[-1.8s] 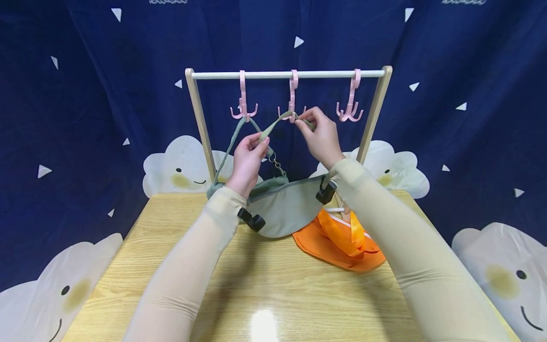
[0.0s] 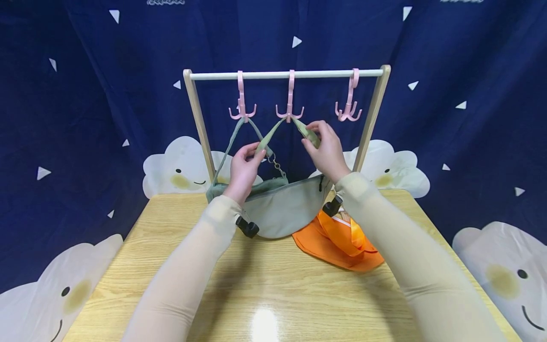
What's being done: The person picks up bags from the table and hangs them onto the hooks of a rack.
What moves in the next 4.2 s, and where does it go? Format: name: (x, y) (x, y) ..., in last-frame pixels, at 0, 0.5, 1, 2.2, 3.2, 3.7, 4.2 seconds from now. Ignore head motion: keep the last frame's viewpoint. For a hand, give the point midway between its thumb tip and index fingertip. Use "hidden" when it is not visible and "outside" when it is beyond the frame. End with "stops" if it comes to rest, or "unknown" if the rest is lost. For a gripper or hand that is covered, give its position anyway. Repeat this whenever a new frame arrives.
left hand: (265, 147) (263, 156) (259, 165) (252, 177) (269, 199) (281, 211) (294, 220)
right hand: (307, 134) (314, 142) (321, 149) (334, 164) (339, 184) (340, 201) (342, 217)

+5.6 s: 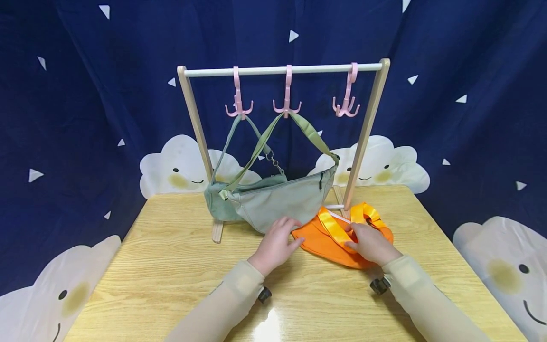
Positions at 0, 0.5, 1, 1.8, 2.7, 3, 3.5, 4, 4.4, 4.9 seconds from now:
orange waist bag: (339, 240) (339, 240) (340, 241) (342, 242) (349, 257) (349, 260) (349, 261) (347, 261) (343, 263) (340, 266)
left hand: (305, 232) (307, 234) (309, 237) (316, 237) (327, 242) (328, 242) (327, 239) (324, 231) (321, 225) (323, 215)
right hand: (347, 239) (349, 242) (347, 243) (335, 238) (327, 244) (328, 244) (328, 242) (336, 234) (340, 228) (347, 218)

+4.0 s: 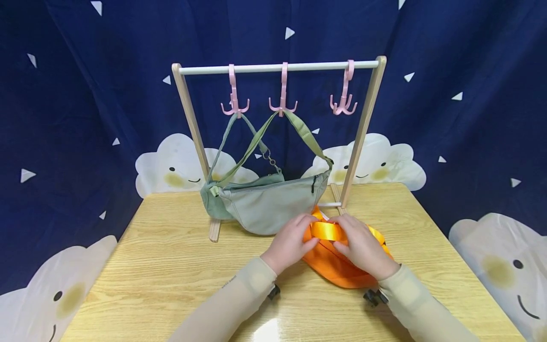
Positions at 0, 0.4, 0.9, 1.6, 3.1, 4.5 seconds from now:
gray-green waist bag: (273, 204) (273, 204) (273, 204) (273, 204) (246, 201) (257, 213)
orange waist bag: (344, 259) (340, 261) (336, 264) (332, 269) (328, 267) (338, 246)
pink multi-prong hook: (284, 92) (284, 92) (284, 92) (284, 92) (267, 93) (262, 93)
left hand: (321, 230) (318, 223) (320, 213) (325, 203) (325, 171) (323, 138)
right hand: (333, 233) (337, 226) (344, 216) (355, 209) (358, 177) (364, 130)

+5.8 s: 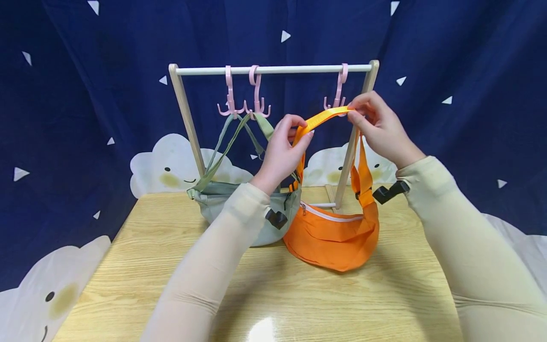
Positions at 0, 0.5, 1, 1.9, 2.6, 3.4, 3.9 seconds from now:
right hand: (350, 111) (349, 105) (344, 103) (340, 107) (339, 103) (342, 106) (344, 111)

